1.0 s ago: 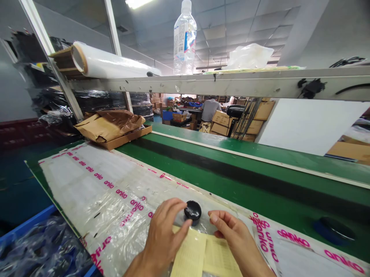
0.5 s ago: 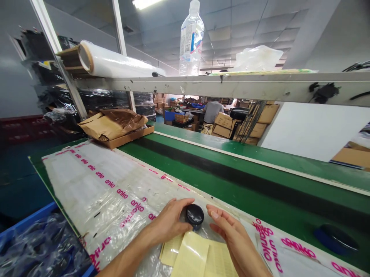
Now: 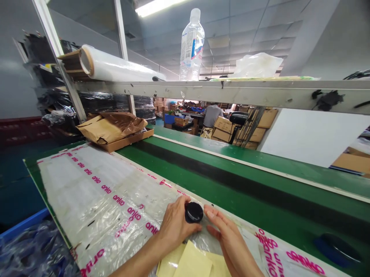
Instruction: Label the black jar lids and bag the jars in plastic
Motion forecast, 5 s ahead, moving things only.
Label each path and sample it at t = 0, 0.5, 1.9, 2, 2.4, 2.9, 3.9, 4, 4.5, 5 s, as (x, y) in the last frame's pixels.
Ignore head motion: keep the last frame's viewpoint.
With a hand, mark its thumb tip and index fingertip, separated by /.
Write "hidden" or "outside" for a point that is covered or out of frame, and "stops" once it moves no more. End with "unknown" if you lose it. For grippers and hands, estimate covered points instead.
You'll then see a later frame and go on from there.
left hand: (198, 230)/(193, 204) (195, 227)/(195, 205) (195, 228)/(194, 199) (195, 229)/(194, 199) (194, 229)/(194, 199) (194, 228)/(193, 199) (195, 229)/(195, 199) (197, 229)/(196, 200) (196, 229)/(196, 200) (190, 217)/(188, 192)
right hand: (208, 208)/(202, 206) (208, 207)/(202, 206) (204, 212)/(198, 208) (204, 213)/(197, 210) (203, 213)/(197, 215) (202, 215)/(198, 214) (204, 215)/(203, 207) (201, 215)/(202, 208) (203, 210)/(201, 209) (215, 201)/(209, 200)

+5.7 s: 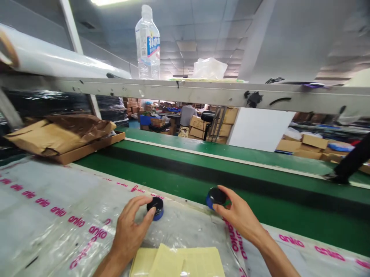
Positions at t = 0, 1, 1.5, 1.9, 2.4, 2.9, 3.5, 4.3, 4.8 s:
blue jar with black lid: (216, 199) (180, 229) (180, 226) (176, 226) (176, 226) (176, 226) (179, 228) (178, 217) (176, 220)
yellow label sheet: (167, 262) (160, 264) (165, 261) (168, 260) (169, 258) (168, 258) (178, 258) stops
left hand: (152, 207)/(151, 203) (164, 247)/(160, 227) (169, 247)/(163, 225) (170, 247)/(165, 227) (173, 246)/(167, 226) (170, 235)/(163, 224) (171, 246)/(175, 216) (181, 224)/(175, 207) (184, 223)/(174, 209)
right hand: (216, 205)/(216, 188) (185, 241)/(181, 203) (186, 238)/(181, 205) (187, 226)/(181, 216) (178, 236)/(179, 245) (174, 234)/(176, 246) (186, 208)/(186, 216) (190, 206)/(185, 205) (184, 214)/(179, 217)

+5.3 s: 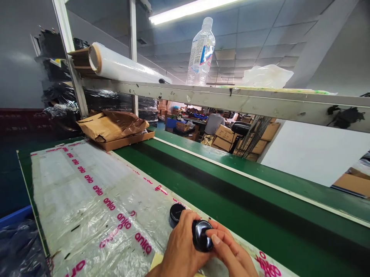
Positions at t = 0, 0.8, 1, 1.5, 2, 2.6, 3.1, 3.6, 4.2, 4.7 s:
left hand: (210, 245)/(201, 224) (210, 246)/(202, 225) (210, 244)/(201, 223) (208, 239)/(200, 223) (209, 238)/(200, 221) (208, 238)/(200, 222) (207, 238)/(200, 221) (205, 237)/(199, 220) (207, 238)/(199, 221) (210, 249)/(204, 225)
right hand: (216, 233)/(205, 236) (214, 233)/(206, 236) (214, 233)/(206, 236) (215, 230)/(205, 233) (213, 231)/(204, 234) (212, 234)/(201, 229) (212, 235)/(201, 228) (212, 237)/(201, 226) (212, 234)/(207, 222) (211, 231)/(207, 228)

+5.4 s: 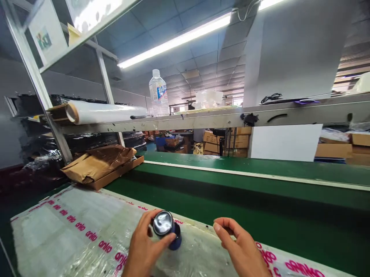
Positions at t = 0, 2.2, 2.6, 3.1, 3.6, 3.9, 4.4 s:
blue jar with black lid: (163, 225) (139, 227) stops
blue jar with black lid: hidden hidden (215, 250) (214, 254) (211, 256) (208, 254) (208, 254)
left hand: (170, 231)/(162, 213) (165, 226)/(166, 216) outside/(184, 271) outside/(184, 269) (197, 268)/(194, 269) (201, 269)/(196, 272) (202, 276)/(199, 276)

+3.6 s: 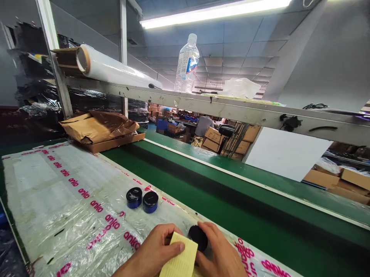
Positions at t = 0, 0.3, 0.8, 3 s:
blue jar with black lid: (198, 238) (198, 237) (198, 237) (192, 230)
yellow label sheet: (180, 257) (182, 258) (183, 263) (185, 265)
left hand: (187, 246)/(181, 245) (190, 248)/(183, 248) (190, 253)/(185, 252) (193, 243)/(194, 222)
right hand: (203, 249)/(198, 224) (199, 239)/(195, 238) (196, 244)/(194, 250) unknown

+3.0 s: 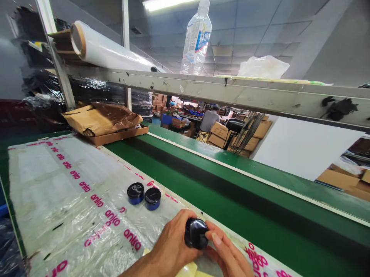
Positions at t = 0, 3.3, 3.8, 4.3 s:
blue jar with black lid: (197, 233) (200, 242) (202, 246) (199, 240)
left hand: (198, 247)/(198, 223) (201, 261)/(203, 231) (204, 267)/(206, 234) (202, 263)/(202, 228)

